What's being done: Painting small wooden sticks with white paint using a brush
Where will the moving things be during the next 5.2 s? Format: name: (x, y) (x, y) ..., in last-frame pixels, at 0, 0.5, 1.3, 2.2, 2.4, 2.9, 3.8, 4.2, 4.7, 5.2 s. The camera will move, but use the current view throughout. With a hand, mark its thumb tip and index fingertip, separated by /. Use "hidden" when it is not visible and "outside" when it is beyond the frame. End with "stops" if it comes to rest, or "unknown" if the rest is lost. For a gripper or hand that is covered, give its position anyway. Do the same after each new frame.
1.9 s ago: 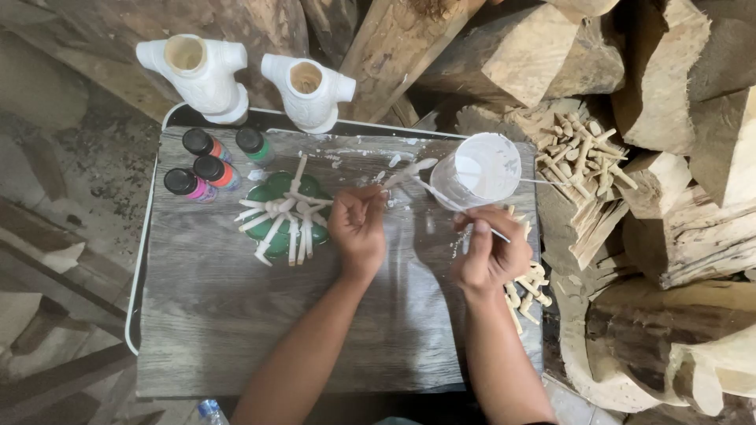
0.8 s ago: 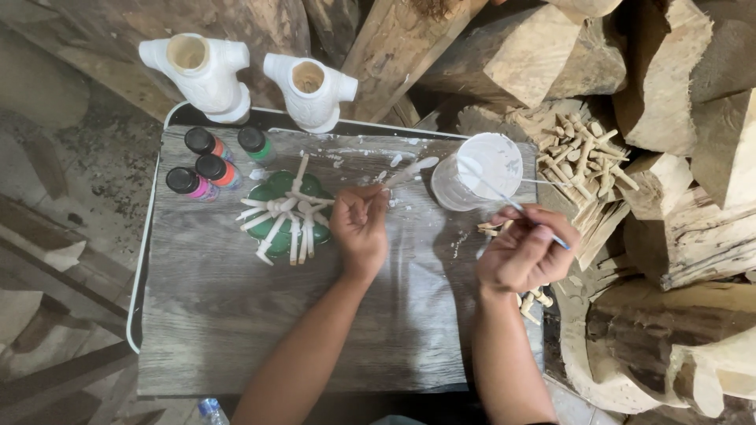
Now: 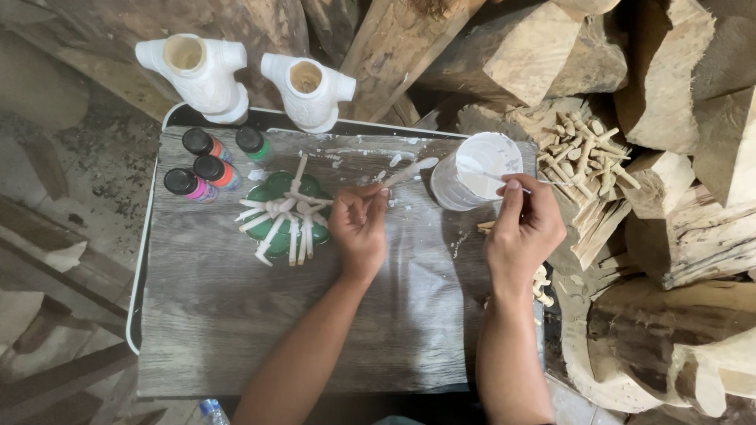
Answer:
small knobbed wooden stick: (405, 174) (405, 174) (404, 173) (404, 186) (403, 191) (411, 197) (414, 199) (414, 197) (412, 191) (404, 183)
thin paintbrush: (496, 178) (494, 180) (545, 187) (505, 205) (503, 204) (507, 204) (497, 209) (499, 215) (483, 216) (476, 211)
left hand: (382, 192)/(364, 218) (384, 191)/(365, 219) (384, 190)/(364, 218) (370, 192)/(362, 219) (372, 196)/(366, 217) (378, 199)/(364, 225) (383, 200)/(370, 233) (382, 198)/(370, 233) (380, 197)/(369, 228) (376, 195)/(369, 216)
right hand: (521, 181)/(508, 176) (515, 181)/(504, 178) (598, 204)/(577, 194) (565, 221)/(546, 218) (565, 216)/(546, 214) (573, 211)/(549, 210) (556, 217)/(533, 218) (554, 222)/(533, 223) (535, 226)/(517, 226) (526, 228)/(507, 226)

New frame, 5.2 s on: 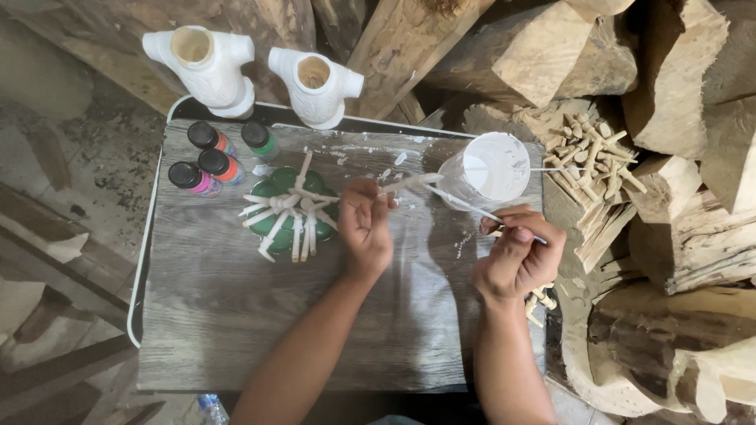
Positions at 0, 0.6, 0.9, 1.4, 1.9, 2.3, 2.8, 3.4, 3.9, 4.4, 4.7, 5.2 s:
left hand: (382, 194)/(374, 215) (377, 192)/(368, 210) (380, 189)/(377, 198) (382, 193)/(384, 190) (386, 192)/(387, 186) (387, 195)/(387, 191) (384, 193)/(386, 189) (383, 192)/(387, 191) (380, 191)/(383, 188) stops
right hand: (533, 231)/(513, 228) (521, 234)/(502, 227) (509, 229)/(492, 225) (524, 233)/(506, 228) (540, 230)/(520, 227) (522, 229)/(504, 227) (521, 233)/(503, 229) (515, 239)/(497, 232) (502, 235)/(488, 229) (510, 233)/(493, 227) (517, 233)/(498, 225) (507, 228)/(490, 222)

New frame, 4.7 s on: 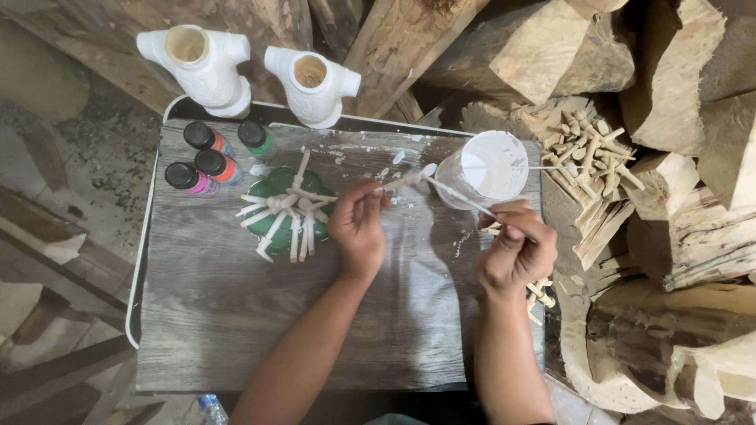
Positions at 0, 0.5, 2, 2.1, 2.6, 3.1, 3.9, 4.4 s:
small knobbed wooden stick: (406, 179) (407, 178) (409, 178) (409, 178) (410, 177) (410, 175) (415, 169) (416, 166)
thin paintbrush: (480, 208) (472, 207) (483, 207) (477, 214) (490, 205) (519, 184) (534, 183) (508, 176)
right hand: (515, 232)/(496, 224) (505, 227)/(489, 221) (521, 230)/(503, 225) (511, 237)/(496, 233) (525, 227)/(508, 217) (548, 188)/(535, 187) (579, 190)/(558, 185) (530, 175)/(519, 171)

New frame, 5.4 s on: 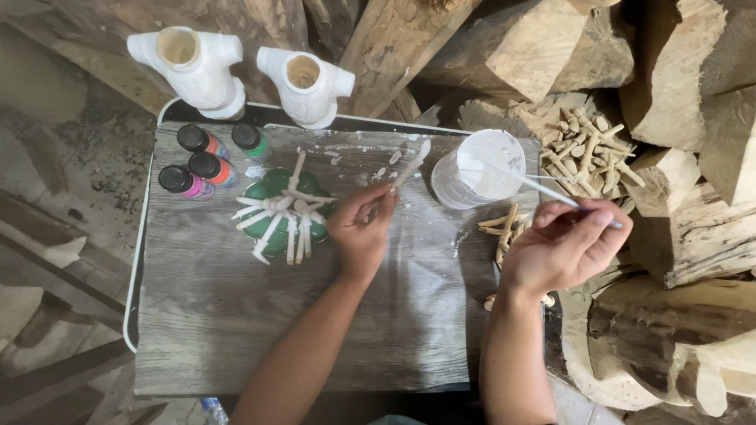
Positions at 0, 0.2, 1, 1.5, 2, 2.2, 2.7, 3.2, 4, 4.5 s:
thin paintbrush: (546, 190) (503, 203) (472, 200) (476, 200) (462, 206) (477, 200) (466, 203) (478, 203) (468, 206) (476, 208)
right hand: (607, 215)/(590, 211) (566, 220)/(544, 214) (514, 215)/(494, 211) (522, 218)/(502, 214) (503, 220)/(483, 218) (528, 219)/(508, 216) (506, 217)/(489, 215) (525, 221)/(504, 217) (509, 219)/(490, 218) (518, 225)/(498, 220)

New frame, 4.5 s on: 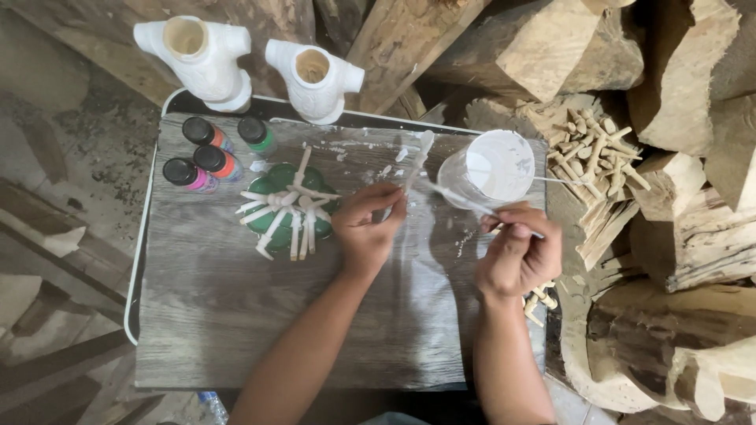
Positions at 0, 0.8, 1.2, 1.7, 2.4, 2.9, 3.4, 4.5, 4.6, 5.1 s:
left hand: (412, 199)/(404, 192) (408, 197)/(399, 191) (408, 199)/(398, 192) (408, 197)/(401, 194) (410, 195)/(384, 203) (401, 197)/(369, 211) stops
right hand: (525, 226)/(505, 221) (514, 215)/(495, 212) (525, 222)/(506, 218) (516, 221)/(499, 217) (513, 217)/(493, 214) (515, 228)/(498, 223) (506, 222)/(489, 218) (528, 223)/(510, 216) (522, 230)/(504, 222) (528, 218)/(509, 209)

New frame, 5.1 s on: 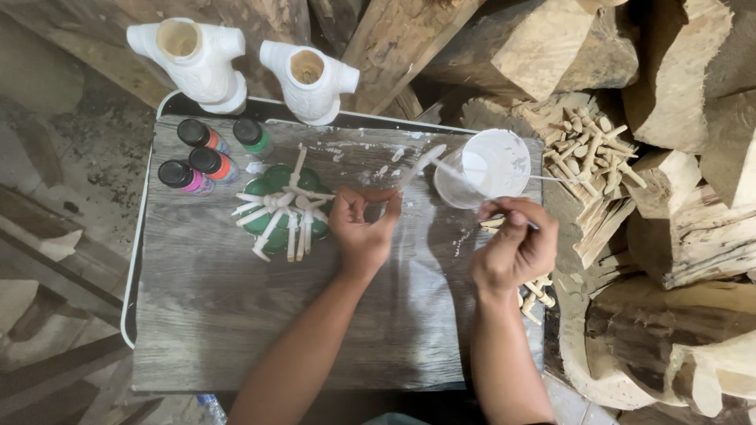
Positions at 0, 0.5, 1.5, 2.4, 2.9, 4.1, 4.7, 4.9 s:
thin paintbrush: (484, 194) (482, 205) (482, 201) (500, 189) (492, 196) (524, 160) (506, 154) (504, 161)
right hand: (524, 216)/(505, 208) (522, 229)/(504, 221) (529, 223)/(510, 218) (546, 219)/(529, 209) (538, 223)/(520, 213) (536, 183)/(533, 175) (495, 198)/(501, 190) (554, 214)/(541, 197)

